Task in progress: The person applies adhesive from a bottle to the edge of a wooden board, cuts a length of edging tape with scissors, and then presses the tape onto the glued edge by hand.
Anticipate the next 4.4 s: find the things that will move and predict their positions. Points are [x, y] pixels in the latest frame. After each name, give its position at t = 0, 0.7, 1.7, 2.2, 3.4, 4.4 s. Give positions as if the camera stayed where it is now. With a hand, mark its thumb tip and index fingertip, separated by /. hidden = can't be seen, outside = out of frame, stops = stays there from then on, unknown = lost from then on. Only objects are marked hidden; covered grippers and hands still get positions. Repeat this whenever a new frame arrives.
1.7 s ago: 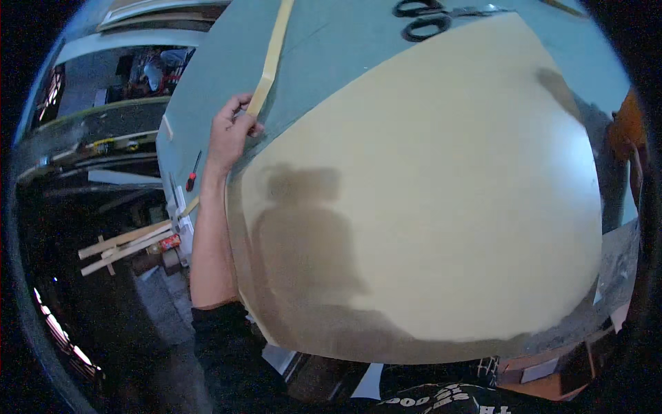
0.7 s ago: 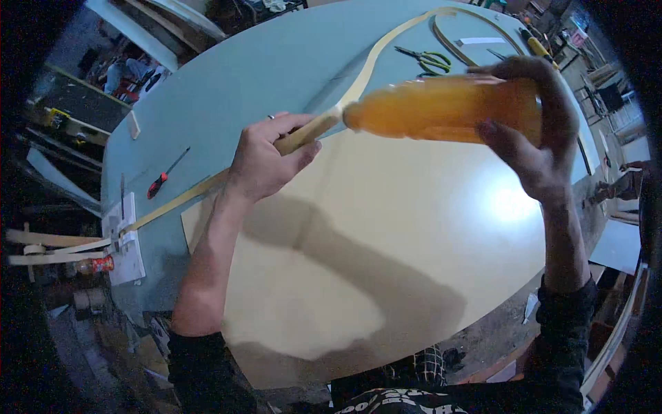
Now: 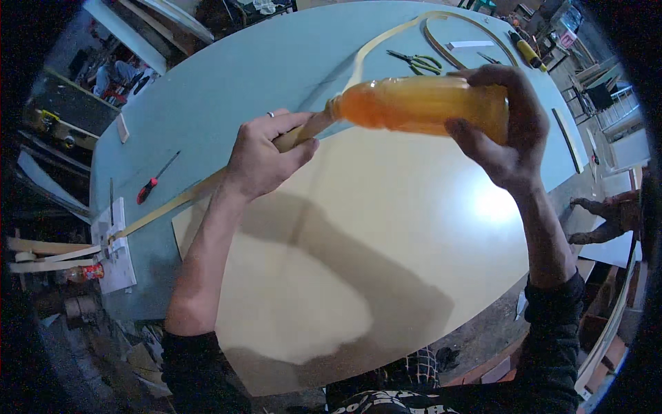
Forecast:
plastic bottle of amber glue: [424, 108] [589, 262] [582, 229] [582, 210] [561, 119] [561, 118]
long beige edging tape: [361, 57] [357, 23] [383, 22] [383, 22] outside [525, 22]
left hand: [311, 147]/[310, 122] [306, 129]/[294, 84] [424, 332]/[402, 319] [469, 229]/[447, 210] [451, 73]/[442, 77] [545, 247]/[539, 244]
right hand: [449, 127]/[469, 80] [584, 295]/[580, 271] [562, 229]/[563, 219] [566, 210]/[567, 201] [542, 129]/[546, 118] [546, 149]/[550, 139]

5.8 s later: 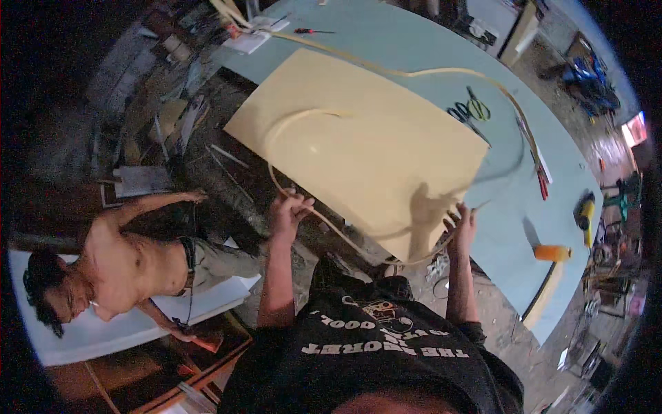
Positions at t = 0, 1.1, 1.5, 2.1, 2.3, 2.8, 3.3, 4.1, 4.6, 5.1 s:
long beige edging tape: [496, 85] [315, 22] [254, 25] [193, 46] [191, 40] [382, 17] [520, 116] [469, 43] [401, 14] outside
black-handled scissors: [465, 120] [465, 120] [465, 120] [465, 120] [465, 120] [465, 120] [465, 120] [438, 104] [430, 86] [444, 92]
left hand: [296, 200]/[293, 192] [231, 152]/[250, 140] [199, 82]/[205, 72] [219, 85]/[217, 80] [216, 94]/[214, 92] [214, 79]/[214, 75] [205, 81]/[209, 79] [233, 81]/[240, 70] [211, 103]/[224, 103] [200, 129]/[211, 133]
right hand: [464, 205]/[461, 203] [233, 135]/[232, 134] [268, 137]/[264, 141] [269, 118]/[279, 121] [266, 131]/[274, 126] [293, 129]/[308, 125] [465, 133]/[470, 132] [441, 105]/[445, 107] [423, 96]/[429, 98] [443, 101]/[451, 100]

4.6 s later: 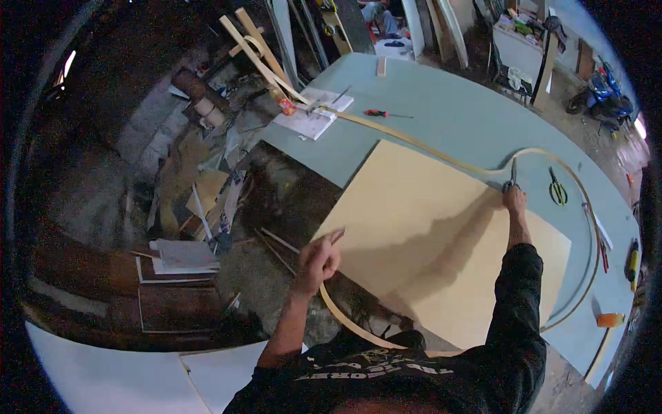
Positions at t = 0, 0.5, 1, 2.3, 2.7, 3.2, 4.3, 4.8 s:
long beige edging tape: [574, 176] [572, 172] [555, 188] [565, 250] [564, 267] [549, 243] [536, 225] [531, 219]
black-handled scissors: [513, 178] [525, 184] [529, 243] [389, 305] [387, 298] stops
left hand: [329, 243]/[342, 239] [311, 272]/[322, 273] [355, 255]/[359, 251] [379, 283]/[381, 276] [381, 282]/[380, 275] [386, 284]/[388, 278] stops
right hand: [507, 189]/[511, 189] [526, 193]/[532, 190] [529, 240]/[527, 227] [369, 336]/[395, 301] [366, 331]/[392, 296] [373, 332]/[389, 299] [375, 326]/[388, 305] [374, 324]/[388, 303]

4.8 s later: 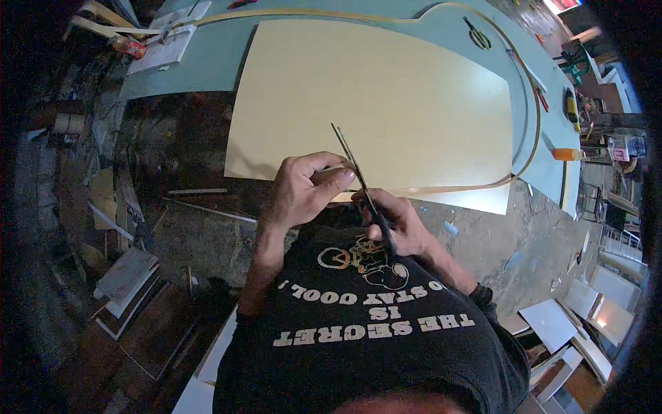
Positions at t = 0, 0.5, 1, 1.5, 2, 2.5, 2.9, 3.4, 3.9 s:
black-handled scissors: [365, 189] [365, 191] [382, 178] [357, 187] [357, 184] [364, 181] [373, 176] [357, 181] [359, 182]
left hand: [349, 174]/[346, 170] [348, 177]/[344, 173] [334, 172]/[328, 159] [342, 174]/[336, 162] [341, 172]/[337, 163] [339, 174]/[329, 160] [341, 171]/[332, 152] [341, 169]/[333, 153] [343, 170]/[334, 156]
right hand: [368, 235]/[359, 198] [363, 236]/[359, 203] [381, 230]/[366, 175] [360, 240]/[349, 189] [356, 232]/[351, 192] [363, 224]/[358, 189] [376, 227]/[358, 177] [359, 239]/[349, 183] [362, 237]/[352, 187]

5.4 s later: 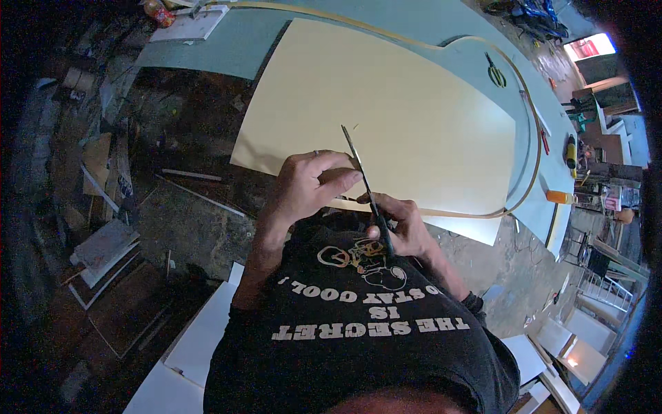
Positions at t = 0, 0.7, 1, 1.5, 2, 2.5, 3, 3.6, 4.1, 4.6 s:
long beige edging tape: [523, 88] [531, 88] [525, 71] [492, 47] [359, 54] [324, 83] [320, 94] [325, 95] [263, 115] [250, 108]
black-handled scissors: [369, 191] [421, 142] [467, 112] [495, 90] stops
left hand: [356, 176]/[350, 165] [342, 170]/[336, 146] [316, 161]/[304, 138] [211, 175]/[218, 168] [250, 171]/[256, 167] [247, 163]/[254, 160] [251, 163]/[256, 159] [256, 158]/[257, 156] [250, 155]/[251, 152] [249, 152]/[250, 148]
right hand: [367, 230]/[366, 202] [422, 154]/[428, 140] [465, 122]/[472, 115] [314, 219]/[303, 199] [359, 218]/[360, 214] [372, 203]/[370, 203] [370, 210]/[373, 211] [362, 204]/[379, 206] [307, 153]/[305, 142] [256, 144]/[252, 139]

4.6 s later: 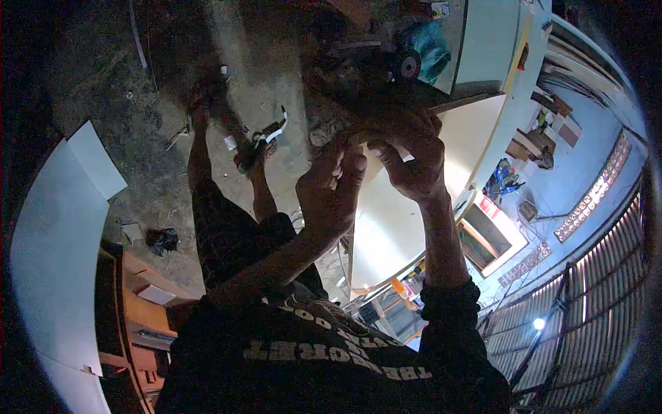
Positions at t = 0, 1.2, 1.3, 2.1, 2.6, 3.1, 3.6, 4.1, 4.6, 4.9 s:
long beige edging tape: [471, 191] [399, 274] [402, 278] [482, 273] [476, 267] [470, 279] [469, 265] [468, 271] [471, 268] [473, 263]
left hand: [366, 156]/[356, 132] [368, 155]/[363, 136] [368, 154]/[366, 134] [361, 163]/[344, 133] [337, 158]/[332, 133] [358, 161]/[345, 134] [342, 91]/[332, 70] [346, 120]/[332, 97] [352, 98]/[341, 78] [356, 139]/[338, 109]
right hand: [372, 146]/[375, 128] [374, 148]/[360, 139] [373, 145]/[361, 135] [396, 211]/[416, 194] [379, 261]/[389, 255] [375, 266]/[384, 256] [378, 264]/[384, 257] [378, 257]/[387, 257] [380, 264]/[382, 262] [378, 262]/[381, 260]

